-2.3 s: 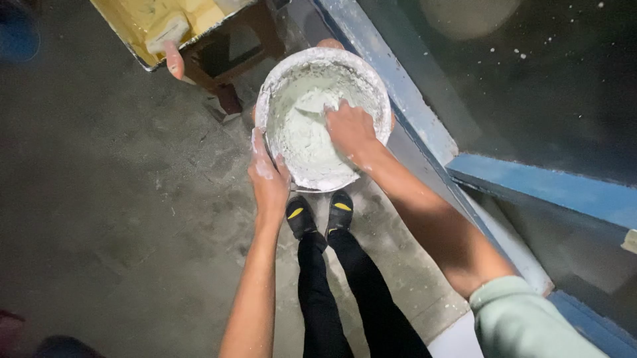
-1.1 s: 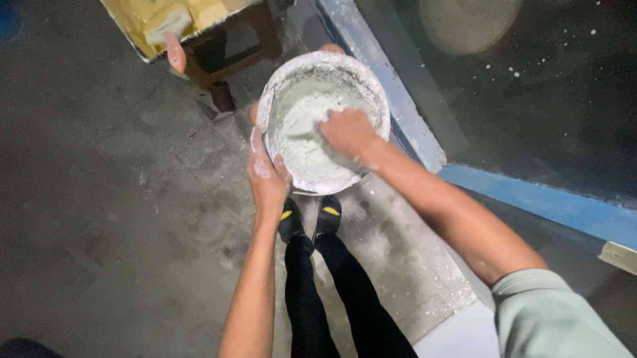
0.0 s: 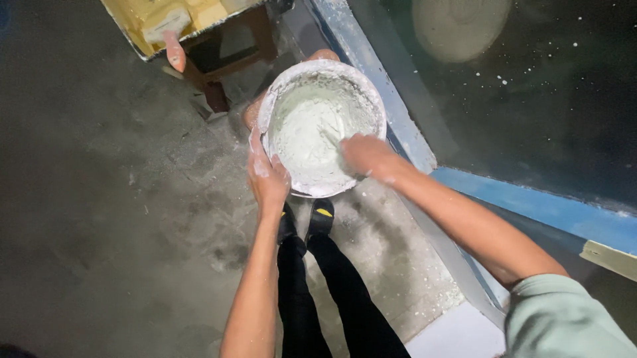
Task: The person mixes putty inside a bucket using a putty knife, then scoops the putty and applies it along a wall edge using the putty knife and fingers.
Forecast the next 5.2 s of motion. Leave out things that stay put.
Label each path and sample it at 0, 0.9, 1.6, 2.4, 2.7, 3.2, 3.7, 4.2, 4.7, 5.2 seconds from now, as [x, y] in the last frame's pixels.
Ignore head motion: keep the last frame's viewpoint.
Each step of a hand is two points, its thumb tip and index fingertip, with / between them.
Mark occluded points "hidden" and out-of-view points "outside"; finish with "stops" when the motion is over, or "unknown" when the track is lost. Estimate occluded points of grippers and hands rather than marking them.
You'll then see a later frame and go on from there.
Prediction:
putty knife with yellow and black handle: [337, 144] [322, 144] [325, 159] [318, 154] [310, 150] [303, 152] [308, 127] [325, 122] [335, 140] [323, 144]
left hand: [274, 157]/[253, 125] [268, 156]/[248, 150] [267, 155]/[248, 149] [265, 150]/[245, 144] [264, 153]/[252, 146] [261, 152]/[247, 147] [272, 151]/[254, 145] [272, 153]/[253, 147] [283, 153]/[264, 147] [275, 155]/[254, 149]
right hand: [349, 158]/[350, 153] [327, 142]/[334, 148] [329, 161]/[335, 163] [319, 155]/[317, 152] [311, 151]/[313, 152] [303, 155]/[305, 154] [317, 136]/[315, 126] [332, 123]/[329, 118] [343, 141]/[345, 144] [334, 155]/[335, 153]

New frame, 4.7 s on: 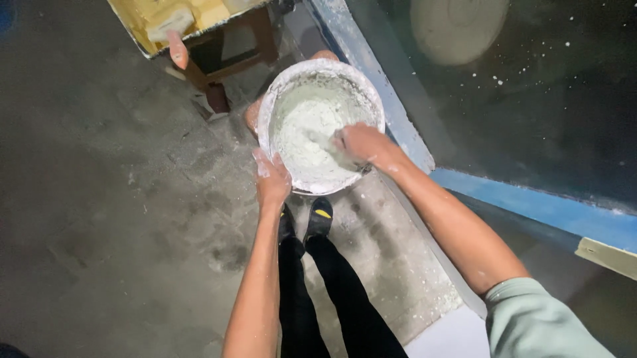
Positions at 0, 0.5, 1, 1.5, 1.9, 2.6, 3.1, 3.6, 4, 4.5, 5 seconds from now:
putty knife with yellow and black handle: [328, 142] [317, 145] [319, 121] [310, 132] [302, 144] [311, 149] [315, 130] [309, 159] [316, 157] [300, 152] [287, 162]
left hand: [277, 155]/[259, 149] [269, 157]/[249, 151] [271, 155]/[251, 149] [272, 159]/[256, 155] [268, 160]/[247, 155] [263, 162]/[245, 156] [264, 162]/[249, 156] [256, 170]/[241, 166] [253, 170]/[237, 166] [255, 169]/[239, 164] [249, 173]/[236, 167]
right hand: [336, 143]/[338, 146] [328, 157]/[329, 154] [319, 122]/[333, 128] [326, 140]/[312, 127] [317, 154]/[315, 150] [323, 162]/[320, 158] [326, 134]/[325, 133] [316, 164]/[324, 165] [318, 151]/[326, 163] [307, 154]/[315, 158] [292, 162]/[300, 167]

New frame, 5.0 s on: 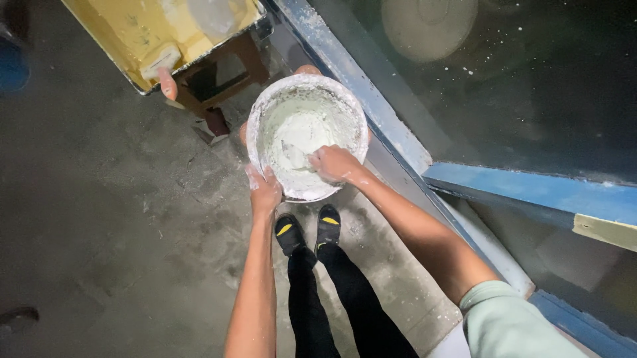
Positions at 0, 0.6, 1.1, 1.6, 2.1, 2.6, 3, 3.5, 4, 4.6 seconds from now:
putty knife with yellow and black handle: [306, 159] [311, 145] [307, 153] [314, 183] [326, 174] [379, 151] [454, 161] outside outside hidden
left hand: [268, 168]/[255, 161] [270, 165]/[260, 158] [273, 168]/[255, 162] [242, 193]/[227, 190] [243, 192]/[230, 179] [276, 159]/[262, 138] [327, 139]/[318, 123] [613, 75]/[598, 62] outside unknown
right hand: [311, 159]/[319, 165] [316, 141]/[319, 154] [310, 150]/[316, 157] [321, 170]/[315, 181] [348, 181]/[336, 190] [405, 162]/[388, 183] [488, 177]/[459, 197] outside outside unknown

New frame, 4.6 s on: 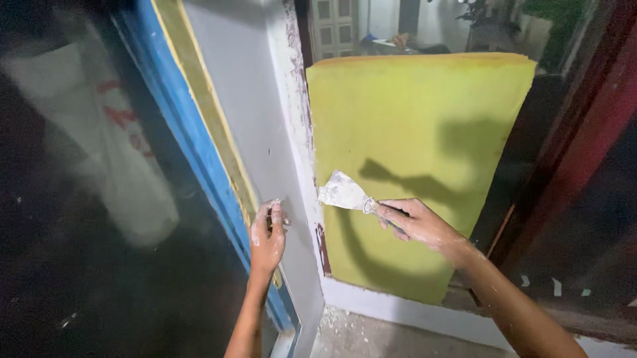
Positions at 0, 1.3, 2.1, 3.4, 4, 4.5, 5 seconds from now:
putty knife with yellow and black handle: [362, 202] [347, 73] [325, 68] [325, 51] [320, 58] [323, 90] [323, 89]
left hand: [278, 207]/[281, 204] [295, 74]/[295, 68] [307, 89]/[299, 57] [311, 97]/[298, 62] [310, 114]/[292, 97] [302, 103]/[293, 85] [295, 99]/[290, 86]
right hand: [379, 211]/[372, 219] [359, 84]/[357, 79] [335, 83]/[341, 70] [335, 69]/[336, 54] [336, 81]/[323, 60] [338, 120]/[328, 100] [344, 120]/[324, 92]

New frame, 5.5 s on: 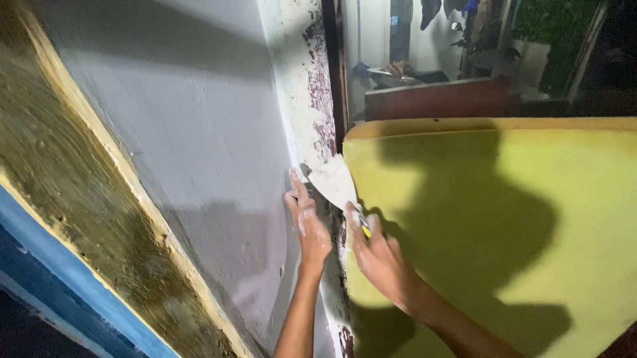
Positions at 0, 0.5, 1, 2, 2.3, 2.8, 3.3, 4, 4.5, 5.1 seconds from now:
putty knife with yellow and black handle: [346, 200] [351, 194] [350, 184] [331, 181] [330, 192] [337, 211] [330, 192] [336, 194] [344, 201] [349, 190]
left hand: [307, 202]/[291, 174] [324, 185]/[300, 160] [322, 192]/[302, 163] [327, 224]/[302, 199] [320, 245]/[302, 223] [323, 247]/[303, 221] [319, 236]/[304, 213] [318, 199]/[310, 173] [315, 197]/[311, 174] [319, 199]/[313, 178]
right hand: [373, 241]/[351, 206] [363, 242]/[362, 203] [363, 232]/[359, 191] [344, 214]/[338, 188] [350, 229]/[337, 198] [347, 249]/[355, 237] [344, 234]/[332, 194] [356, 229]/[342, 200] [363, 239]/[354, 210] [362, 228]/[357, 197]

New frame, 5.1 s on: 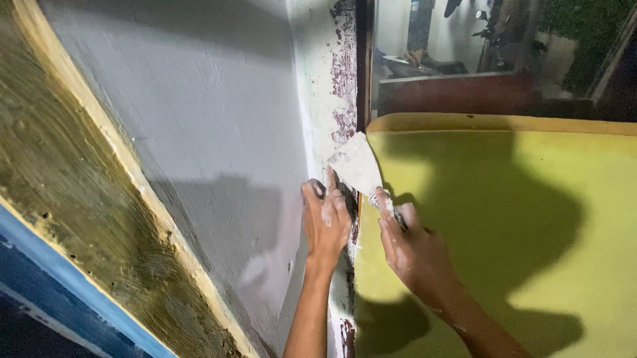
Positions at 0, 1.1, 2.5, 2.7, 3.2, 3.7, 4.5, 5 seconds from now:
putty knife with yellow and black handle: [370, 187] [349, 181] [372, 184] [372, 184] [359, 193] [355, 197] [360, 179] [350, 171]
left hand: [336, 194]/[329, 170] [338, 194]/[332, 194] [337, 203]/[326, 167] [337, 206]/[328, 171] [329, 206]/[319, 176] [333, 196]/[329, 166] [335, 194]/[332, 196] [338, 193]/[329, 180]
right hand: [382, 228]/[380, 195] [367, 223]/[357, 190] [395, 234]/[384, 197] [392, 232]/[383, 193] [375, 232]/[369, 190] [371, 226]/[365, 191] [379, 208]/[374, 179] [378, 202]/[360, 163]

